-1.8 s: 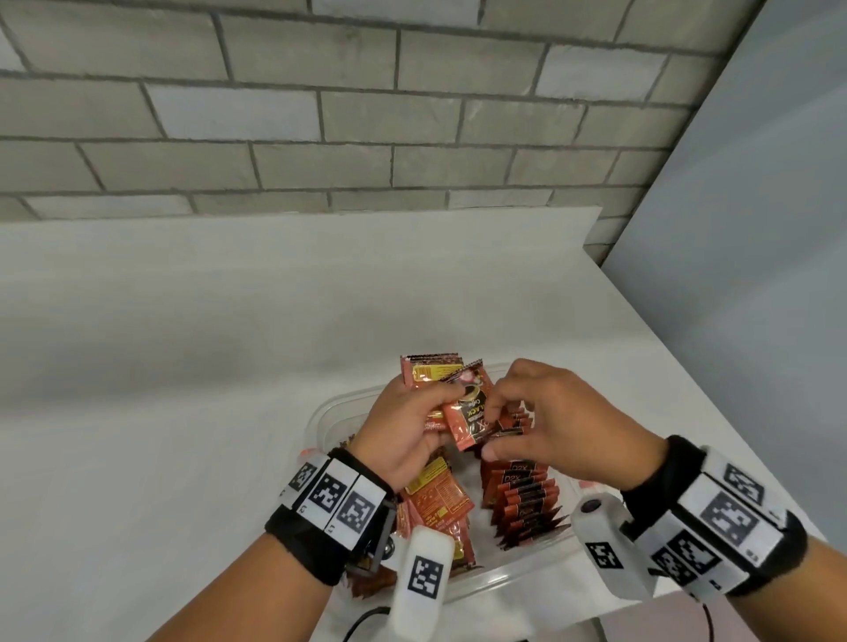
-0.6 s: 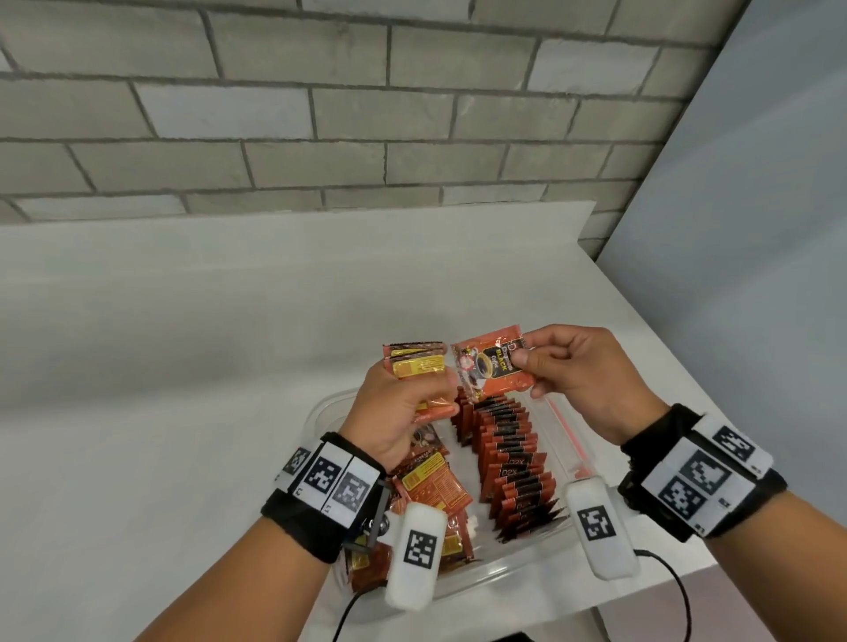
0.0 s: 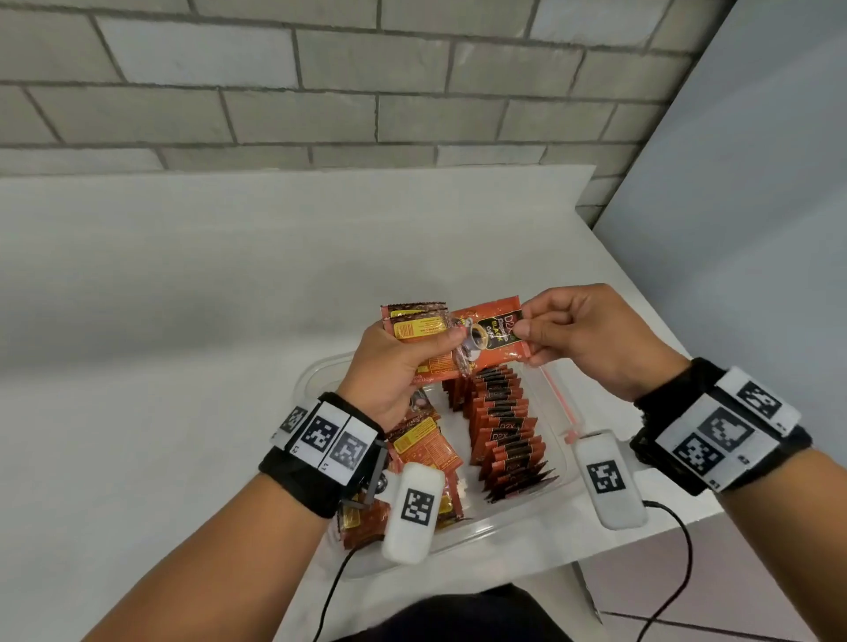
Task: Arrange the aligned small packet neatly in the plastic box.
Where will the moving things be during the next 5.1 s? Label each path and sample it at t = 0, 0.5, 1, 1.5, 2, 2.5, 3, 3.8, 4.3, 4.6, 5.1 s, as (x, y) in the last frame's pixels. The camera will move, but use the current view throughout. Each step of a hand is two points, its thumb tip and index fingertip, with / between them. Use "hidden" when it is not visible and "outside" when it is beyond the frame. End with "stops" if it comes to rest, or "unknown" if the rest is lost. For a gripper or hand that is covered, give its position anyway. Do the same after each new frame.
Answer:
orange coffee packet: (491, 334) (522, 468) (530, 474) (530, 477) (527, 482) (520, 486) hidden hidden hidden hidden hidden
small stack of orange coffee packets: (418, 334) (400, 333) (402, 338) (407, 339) (409, 338) (407, 335) (409, 336) (407, 335) (412, 337) (426, 339) (422, 331)
left hand: (463, 337)/(458, 320) (428, 320)/(432, 311) (429, 321)/(436, 310) (434, 323)/(437, 316) (435, 319)/(438, 317) (430, 314)/(435, 311) (433, 314)/(436, 311) (428, 313)/(434, 311) (423, 325)/(430, 315) (443, 331)/(451, 323) (436, 294)/(457, 313)
right hand: (514, 329)/(513, 327) (533, 448)/(525, 456) (531, 452)/(525, 461) (532, 451)/(522, 458) (530, 450)/(517, 464) (524, 457)/(510, 469) (523, 465)/(516, 487) (523, 457)/(536, 455) (518, 469)/(539, 455) (503, 378)/(503, 364) (489, 321)/(500, 320)

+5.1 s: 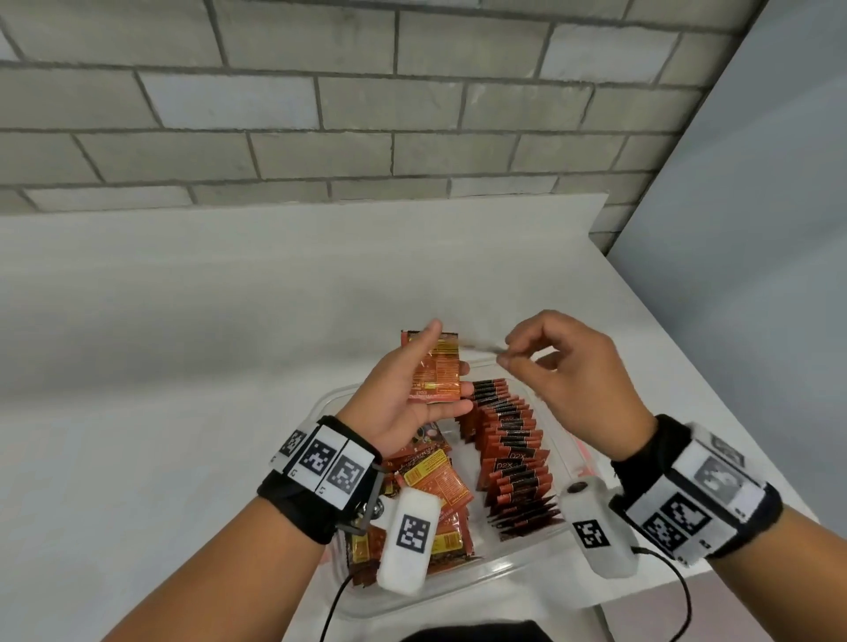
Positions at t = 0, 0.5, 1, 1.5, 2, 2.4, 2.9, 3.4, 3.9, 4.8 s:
small stack of orange coffee packets: (433, 365) (450, 354) (439, 369) (444, 375) (444, 377) (445, 382) hidden hidden hidden hidden
orange coffee packet: (482, 348) (490, 380) (550, 502) (530, 527) hidden hidden hidden hidden hidden hidden
orange coffee packet: hidden hidden hidden hidden hidden hidden (493, 387) (489, 379) (550, 494) hidden
left hand: (446, 330)/(467, 347) (487, 373)/(489, 356) (463, 351)/(468, 351) (463, 354)/(472, 355) (465, 359)/(473, 360) (448, 369)/(462, 364) (493, 382)/(498, 370) (484, 375)/(492, 354) (499, 389)/(487, 407) (510, 409)/(494, 431)
right hand: (498, 357)/(510, 356) (500, 363)/(487, 322) (554, 483)/(535, 480) (552, 524)/(541, 525) (552, 496)/(543, 517) (553, 505)/(545, 516) (505, 377)/(508, 367) (514, 372)/(511, 323) (562, 470)/(550, 475) (558, 484)/(546, 498)

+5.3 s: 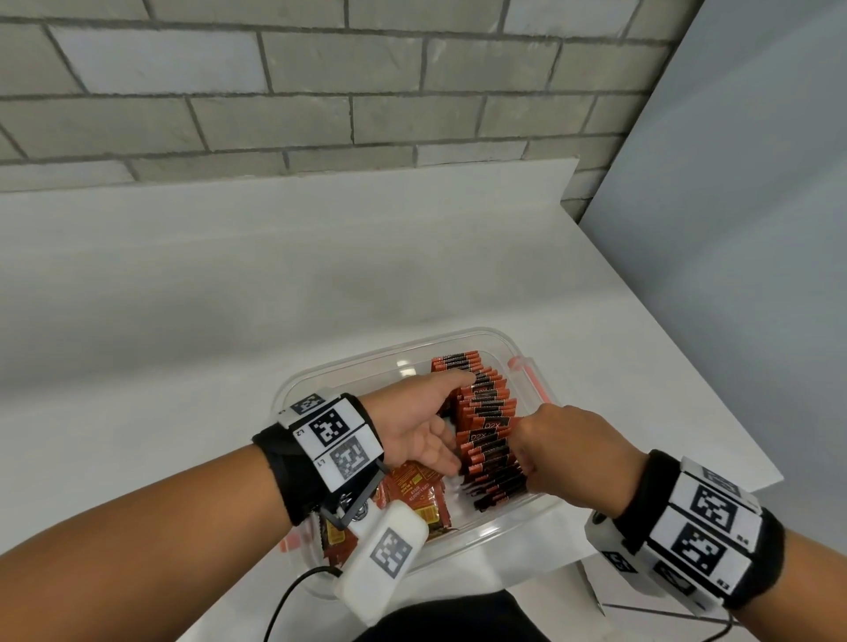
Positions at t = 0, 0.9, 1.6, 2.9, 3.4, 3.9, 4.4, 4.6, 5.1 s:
left hand: (477, 382)/(470, 409) (469, 377)/(459, 414) (471, 364)/(488, 412) (448, 342)/(483, 378) (442, 336)/(480, 370) (443, 328)/(482, 367) (430, 335)/(470, 368) (430, 334)/(463, 369) (437, 340)/(467, 377)
right hand: (532, 455)/(527, 462) (496, 421)/(485, 408) (503, 418)/(480, 411) (489, 397)/(491, 357) (487, 390)/(492, 351) (487, 386)/(488, 347) (480, 375)/(483, 342) stops

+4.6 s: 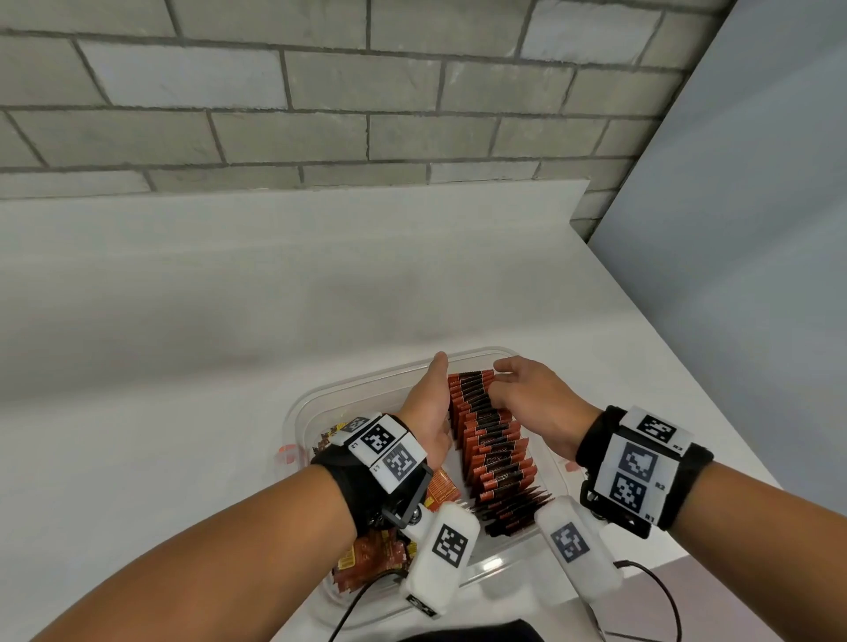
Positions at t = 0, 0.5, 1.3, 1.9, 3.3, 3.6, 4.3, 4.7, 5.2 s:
row of upright red and black packets: (491, 450) (490, 448) (495, 451) (498, 450) (498, 470) stops
thick stack of orange coffee packets: hidden hidden (368, 438) (368, 438) (368, 438) (368, 438) (347, 445) stops
left hand: (442, 353)/(475, 390) (449, 360)/(480, 399) (486, 383)/(513, 419) (489, 398)/(514, 438) (385, 324)/(401, 352) (269, 375)/(282, 372) (298, 417)/(306, 398) (299, 416)/(308, 399) (291, 410)/(295, 392)
right hand: (490, 396)/(492, 364) (494, 395)/(498, 368) (499, 412)/(511, 393) (497, 412)/(497, 437) (521, 358)/(514, 370) (410, 463)/(429, 426) (357, 438)/(386, 429) (347, 448)/(374, 435) (348, 450)/(346, 443)

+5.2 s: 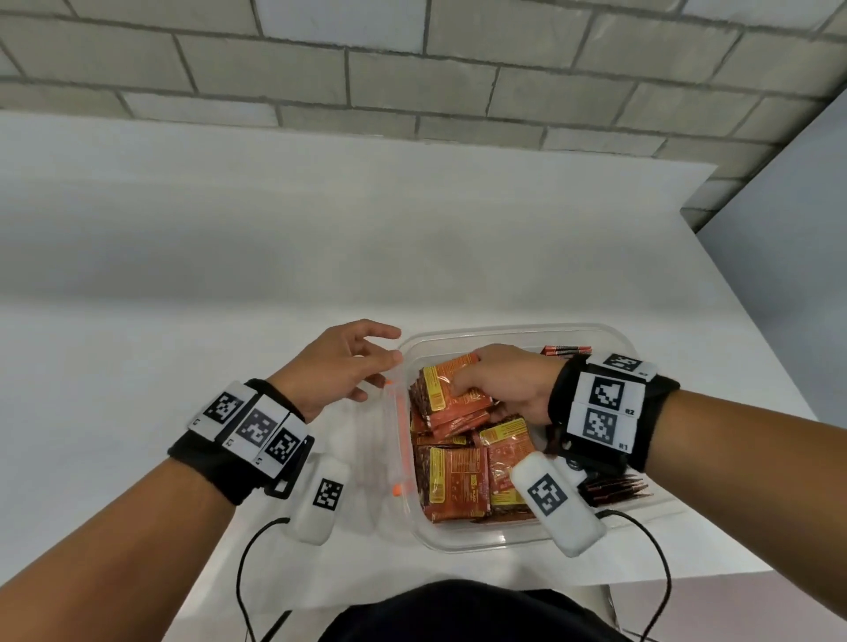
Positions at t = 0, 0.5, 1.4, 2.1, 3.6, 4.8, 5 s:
thick stack of orange coffee packets: (453, 393) (527, 316) (556, 339) (528, 304) (557, 336) (496, 308) (491, 306)
left hand: (401, 349)/(404, 334) (551, 293)/(572, 303) (572, 335)/(571, 312) (545, 308)/(547, 283) (567, 312)/(584, 310) (530, 314)/(539, 292) (529, 309)/(539, 287)
right hand: (448, 396)/(446, 389) (528, 312)/(514, 295) (610, 300)/(606, 289) (580, 305)/(562, 293) (522, 378)/(512, 250) (552, 308)/(561, 268) (532, 335)/(543, 279)

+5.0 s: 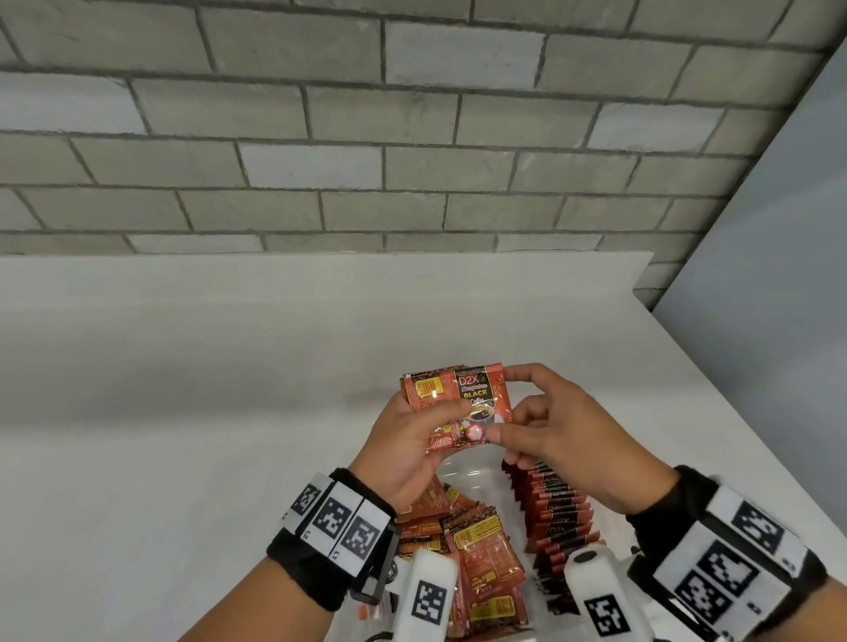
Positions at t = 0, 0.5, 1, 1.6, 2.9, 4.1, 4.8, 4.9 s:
thick stack of orange coffee packets: (438, 408) (442, 414) (408, 392) (367, 391) (421, 414) (394, 406) (379, 405) (381, 405)
orange coffee packet: (479, 404) (485, 380) (482, 380) (466, 454) (475, 463) (475, 463) hidden hidden
orange coffee packet: hidden hidden hidden hidden (453, 420) (481, 439) (471, 460) (471, 461)
left hand: (474, 407)/(483, 385) (484, 414)/(483, 393) (433, 368)/(427, 367) (377, 365)/(382, 370) (457, 412)/(459, 390) (416, 372)/(418, 377) (395, 369)/(399, 378) (395, 369)/(401, 379)
right hand: (480, 432)/(488, 376) (489, 408)/(494, 380) (495, 366)/(495, 365) (468, 436)/(472, 438) (461, 404)/(458, 375) (494, 428)/(490, 422) (491, 443)/(488, 446) (496, 436)/(497, 447)

